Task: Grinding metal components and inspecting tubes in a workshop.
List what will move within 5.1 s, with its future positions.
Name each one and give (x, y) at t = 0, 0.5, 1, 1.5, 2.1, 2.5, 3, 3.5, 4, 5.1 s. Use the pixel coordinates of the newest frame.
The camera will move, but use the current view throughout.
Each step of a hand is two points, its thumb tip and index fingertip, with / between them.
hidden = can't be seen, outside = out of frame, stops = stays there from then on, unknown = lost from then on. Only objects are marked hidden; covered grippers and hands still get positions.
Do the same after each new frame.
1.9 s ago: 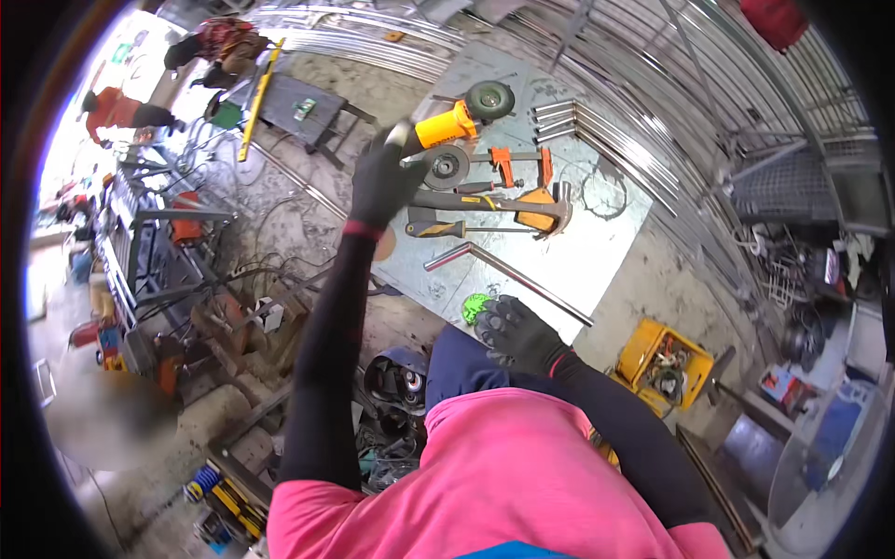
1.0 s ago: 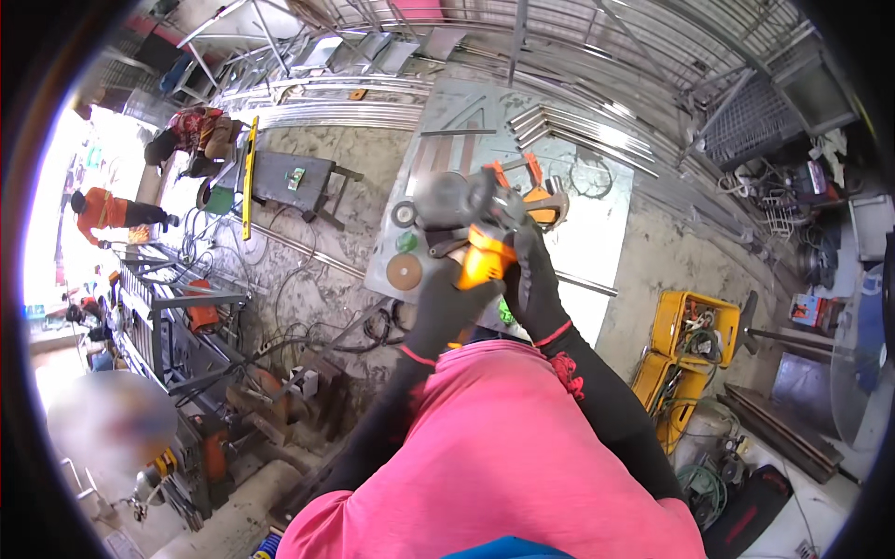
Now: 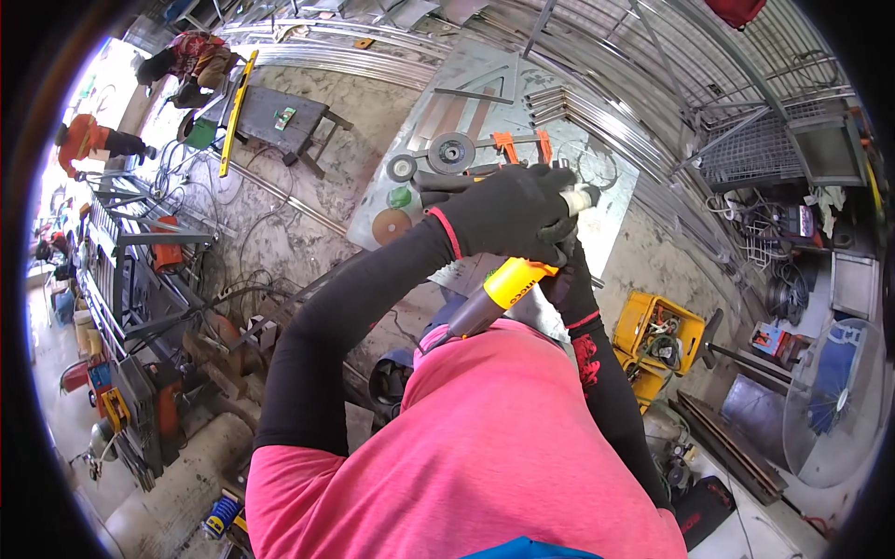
yellow angle grinder: (512, 282) (547, 276) (535, 289) (533, 287) (534, 285) (528, 288) (529, 287) (544, 284) (553, 280) (524, 299)
dark polishing wheel with green back: (557, 221) (577, 227) (574, 226) (572, 223) (564, 221) (559, 223) (557, 219) (461, 196) (457, 155) (457, 155)
brown cutting disc: (392, 226) (392, 226) (392, 226) (392, 226) (392, 226) (392, 226) (392, 226) (392, 226) (392, 226) (565, 256)
small metal lock nut: (557, 219) (577, 225) (575, 225) (573, 224) (566, 221) (558, 222) (552, 214) hidden hidden hidden
left hand: (559, 244)/(587, 194) (526, 273)/(525, 282) (574, 221)/(570, 172) (574, 226)/(572, 174) (557, 223)/(550, 188) (556, 227)/(551, 179) (543, 211)/(535, 198) (443, 171)/(468, 170) (369, 171)/(369, 175) (540, 242)/(527, 263)
right hand: (551, 246)/(540, 226) (591, 244)/(570, 231) (557, 259)/(555, 236) (560, 256)/(555, 234) (561, 251)/(551, 230) (551, 253)/(544, 233) (554, 248)/(541, 235) (601, 240)/(568, 223) (613, 245)/(592, 226) (589, 220)/(547, 221)

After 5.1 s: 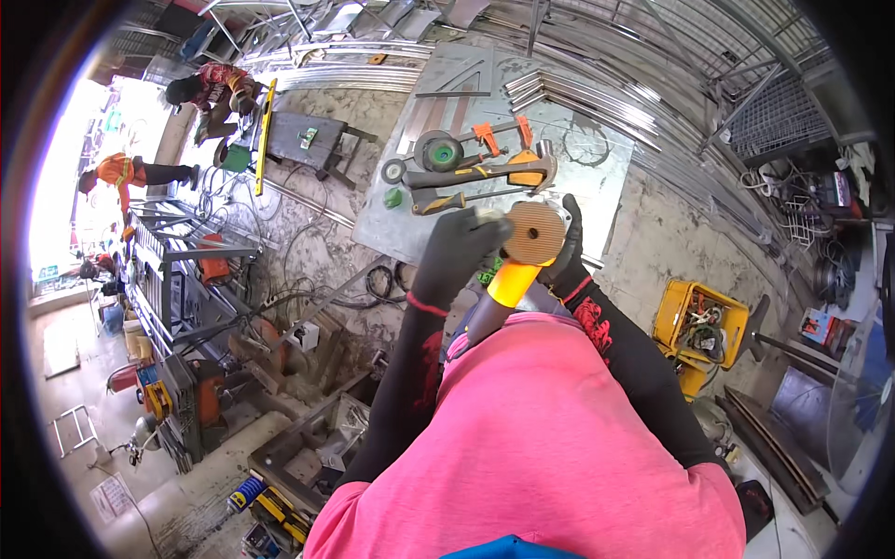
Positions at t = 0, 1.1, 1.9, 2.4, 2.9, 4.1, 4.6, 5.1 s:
brown cutting disc: (533, 233) (556, 221) (566, 227) (563, 225) (562, 226) (560, 226) (561, 227) (542, 216)
left hand: (501, 221)/(494, 244) (537, 216)/(545, 192) (561, 229)/(564, 211) (560, 228)/(547, 209) (556, 235)/(552, 206) (542, 226)/(556, 199) (543, 224)/(562, 198) (515, 215)/(495, 194)
right hand: (571, 197)/(525, 203) (569, 208)/(540, 197) (561, 210)/(537, 197) (560, 210)/(536, 196) (560, 213)/(537, 198) (558, 210)/(538, 200) (561, 207)/(530, 200) (522, 212)/(498, 207)

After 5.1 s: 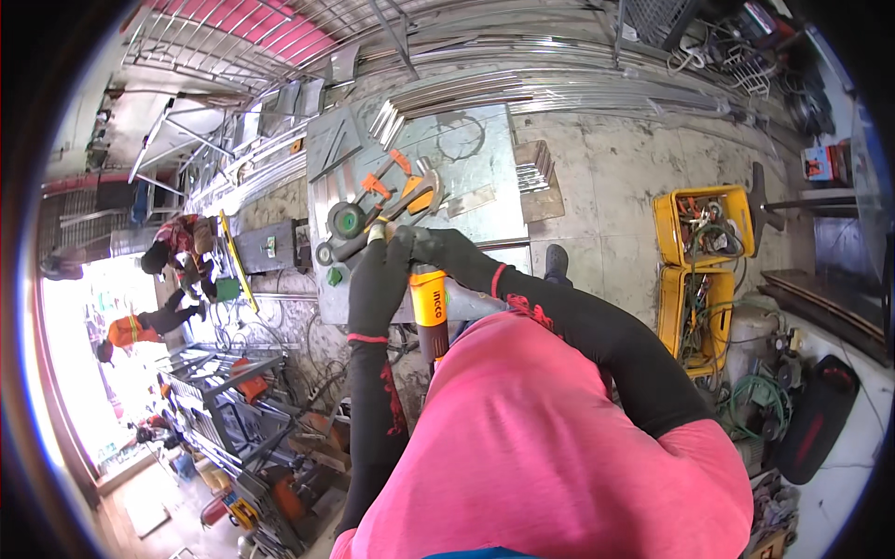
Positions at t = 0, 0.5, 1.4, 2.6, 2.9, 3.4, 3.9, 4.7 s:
yellow angle grinder: (429, 299) (438, 300) (436, 303) (329, 303) stops
brown cutting disc: (421, 241) (406, 239) (406, 255) (300, 278) stops
small metal lock nut: hidden hidden (403, 255) (300, 278) stops
left hand: (410, 248)/(392, 237) (421, 247)/(405, 236) (463, 319)/(439, 296) (348, 306)/(348, 316) (336, 330)/(333, 317) (366, 385)/(367, 388) (529, 427)/(524, 426) (530, 490)/(529, 491)
right hand: (414, 242)/(403, 245) (416, 243)/(409, 259) (431, 245)/(419, 249) (456, 272)/(448, 244) (464, 274)/(453, 247) (454, 267)/(442, 249) (453, 264)/(436, 251) (443, 252)/(429, 233)

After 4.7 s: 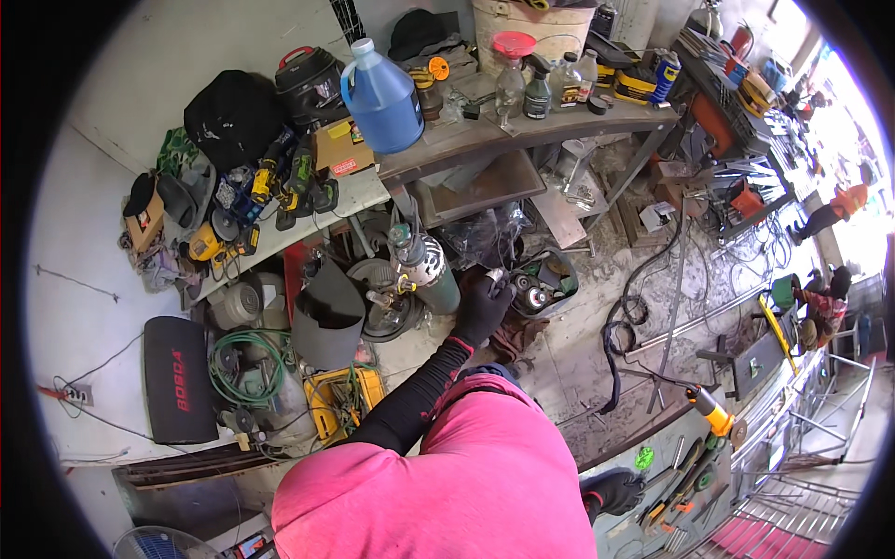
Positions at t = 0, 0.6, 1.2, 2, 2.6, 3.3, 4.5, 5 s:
left hand: (509, 288)/(503, 276) (467, 119)/(447, 106) (457, 109)/(449, 96) (472, 118)/(469, 111) (467, 112)/(460, 110) (466, 109)/(459, 101) (434, 114)/(456, 110) (452, 110)/(435, 110)

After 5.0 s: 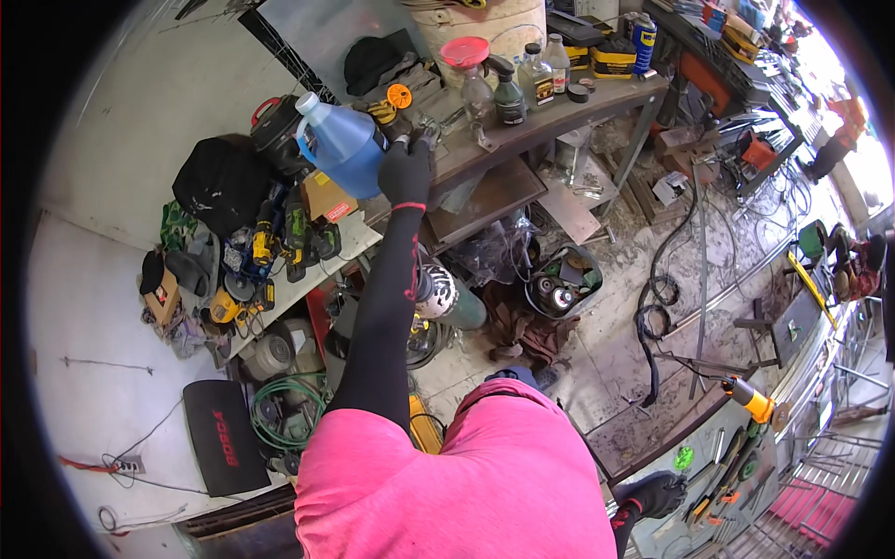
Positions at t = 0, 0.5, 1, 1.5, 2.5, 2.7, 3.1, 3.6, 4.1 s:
clear bottle with red funnel: (474, 85) (474, 85) (474, 85) (474, 85) (474, 85) (474, 85) (474, 85) (488, 88) (501, 90)
left hand: (423, 138)/(408, 141) (436, 139)/(422, 140) (461, 136)/(450, 134) (526, 223)/(531, 224) (468, 420)/(473, 411) (472, 407)/(475, 406) (481, 276)/(486, 267) (480, 217)/(483, 207) (453, 200)/(456, 199)
right hand: (675, 479)/(686, 483) (675, 478)/(685, 484) (673, 481)/(686, 484) (675, 479)/(687, 486) (678, 469)/(693, 479) (680, 469)/(699, 484) (646, 299)/(653, 283) (475, 81)/(491, 85) (481, 85)/(491, 88)

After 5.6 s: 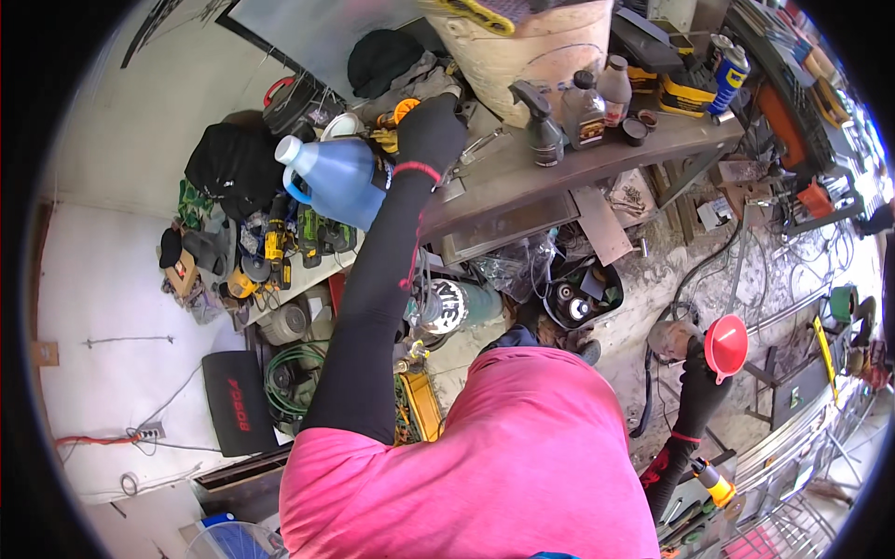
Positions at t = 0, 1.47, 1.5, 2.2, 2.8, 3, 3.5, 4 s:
clear bottle with red funnel: (695, 342) (678, 343) (677, 342) (673, 349) (669, 310) (647, 265) (494, 146) (501, 123)
flat metal grinder wrench: (452, 190) (452, 190) (452, 190) (452, 190) (452, 190) (419, 204) (402, 248) hidden
left hand: (464, 116)/(456, 108) (473, 168)/(469, 157) (478, 172)/(474, 163) (504, 187)/(498, 178) (508, 192)/(504, 177) (447, 204)/(455, 201) (440, 259)/(450, 244) (467, 142)/(456, 137)
right hand: (697, 350)/(700, 347) (681, 342)/(686, 344) (680, 342)/(685, 344) (676, 346)/(681, 348) (669, 310)/(683, 303) (641, 272)/(665, 254) (494, 141)/(518, 140) (500, 117)/(521, 112)

